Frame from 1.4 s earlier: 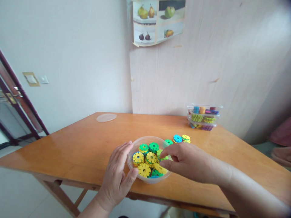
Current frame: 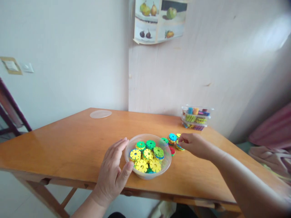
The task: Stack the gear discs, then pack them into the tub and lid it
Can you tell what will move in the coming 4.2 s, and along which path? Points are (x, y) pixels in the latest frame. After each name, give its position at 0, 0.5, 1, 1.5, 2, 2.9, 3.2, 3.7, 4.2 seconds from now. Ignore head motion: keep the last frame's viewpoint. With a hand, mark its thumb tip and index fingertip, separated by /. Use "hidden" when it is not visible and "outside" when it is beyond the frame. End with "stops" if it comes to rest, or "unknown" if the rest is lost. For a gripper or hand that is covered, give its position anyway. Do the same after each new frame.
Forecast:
red gear disc: (172, 150) (173, 144) (159, 163) (159, 163) hidden hidden hidden hidden hidden
green gear disc: hidden (173, 153) (173, 153) (173, 150) (159, 162) (155, 164) stops
light blue gear disc: (172, 137) (172, 137) (172, 137) (172, 137) (172, 137) (172, 137) (172, 137) (173, 136) (161, 151)
left hand: (132, 164)/(129, 142) (131, 159)/(128, 143) (131, 159)/(128, 143) (131, 158)/(128, 143) (131, 159)/(128, 143) (129, 159)/(128, 144) (128, 158)/(127, 143) (129, 160)/(127, 143) (130, 160)/(128, 143)
right hand: (181, 144)/(183, 148) (172, 148)/(175, 150) (174, 146)/(176, 151) (171, 152)/(174, 153) (165, 159)/(164, 150) (162, 157)/(159, 159) (180, 137)/(177, 138) (172, 140)/(173, 136) (164, 159)/(161, 146)

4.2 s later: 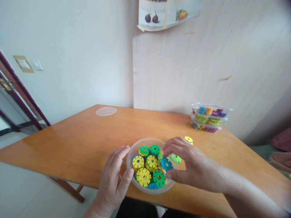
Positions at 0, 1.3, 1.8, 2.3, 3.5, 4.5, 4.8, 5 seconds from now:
light blue gear disc: (166, 163) (161, 178) stops
dark blue gear disc: hidden hidden (186, 137) (166, 155) (152, 162) hidden hidden hidden
green gear disc: (170, 146) (170, 146) (170, 146) (170, 146) (168, 141) (153, 159) stops
green gear disc: hidden hidden hidden hidden hidden (170, 145) (171, 144) (164, 158)
left hand: (132, 170)/(130, 150) (137, 175)/(132, 152) (92, 130)/(111, 123) (124, 119)/(126, 127) (135, 123)/(130, 132) stops

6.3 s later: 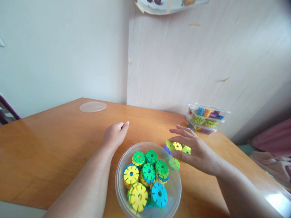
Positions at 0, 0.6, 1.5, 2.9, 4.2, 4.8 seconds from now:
lime gear disc: (170, 145) (162, 167) (162, 167) hidden hidden hidden
lime gear disc: (174, 163) (174, 163) (180, 158) (164, 168) stops
right hand: (173, 154)/(169, 144) (184, 149)/(180, 149) (181, 163)/(182, 158) (171, 171)/(163, 160) (175, 165)/(177, 160) (178, 167)/(182, 168)

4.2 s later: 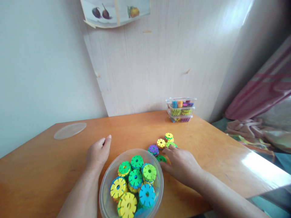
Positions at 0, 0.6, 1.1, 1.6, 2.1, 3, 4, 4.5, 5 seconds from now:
green gear disc: (161, 159) (163, 160) (149, 187) (150, 191) (150, 191) hidden hidden hidden hidden
green gear disc: hidden hidden (161, 162) (161, 162) (165, 164) (148, 192) stops
yellow gear disc: (161, 143) (161, 143) (161, 143) (161, 143) (161, 143) (161, 143) (161, 143) (154, 150) (140, 206)
right hand: (161, 162)/(164, 157) (164, 162)/(169, 162) (156, 198)/(149, 179) (168, 161)/(168, 160) (167, 165)/(169, 164) (157, 179)/(162, 191) (160, 147)/(161, 141) (155, 156)/(153, 148) outside/(146, 195)

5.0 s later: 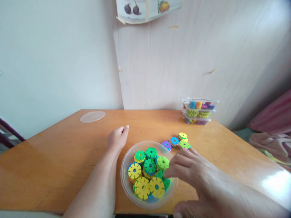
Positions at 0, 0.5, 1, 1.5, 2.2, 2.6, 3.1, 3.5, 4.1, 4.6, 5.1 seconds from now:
clear round plastic tub: (149, 175) (142, 169) (137, 136) (146, 128) stops
light blue gear disc: (175, 141) (175, 141) (175, 141) (175, 141) (175, 141) (175, 141) (175, 141) (175, 139) (173, 126) (141, 131) (141, 131)
left hand: (128, 127)/(124, 137) (124, 126)/(122, 135) (116, 123)/(120, 131) (131, 127)/(132, 125) (133, 129)/(133, 124) (135, 130)/(133, 123) stops
right hand: (176, 206)/(163, 180) (159, 182)/(164, 190) (149, 143)/(152, 145) (149, 126)/(150, 127) (144, 125)/(147, 128) (163, 122)/(162, 124) (177, 144)/(174, 140) (177, 141)/(173, 138) (173, 125)/(171, 127) (146, 123)/(144, 123) (168, 145)/(165, 141)

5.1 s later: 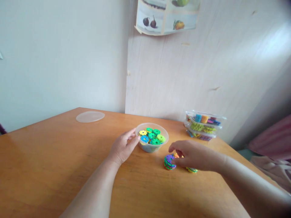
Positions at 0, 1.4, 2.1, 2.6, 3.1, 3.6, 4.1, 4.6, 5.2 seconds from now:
orange gear disc: (177, 155) (177, 155) (177, 155) (179, 158) (174, 140) (142, 132) stops
yellow gear disc: (188, 150) (188, 150) (188, 150) (188, 150) (188, 150) (188, 150) (188, 150) (187, 145) (150, 129)
right hand: (175, 160)/(171, 154) (145, 131)/(146, 126) (150, 133)/(148, 132) (183, 161)/(179, 153) (176, 147)/(173, 142) (146, 130)/(145, 124) (185, 146)/(184, 141) (187, 148)/(185, 144) (150, 129)/(152, 125)

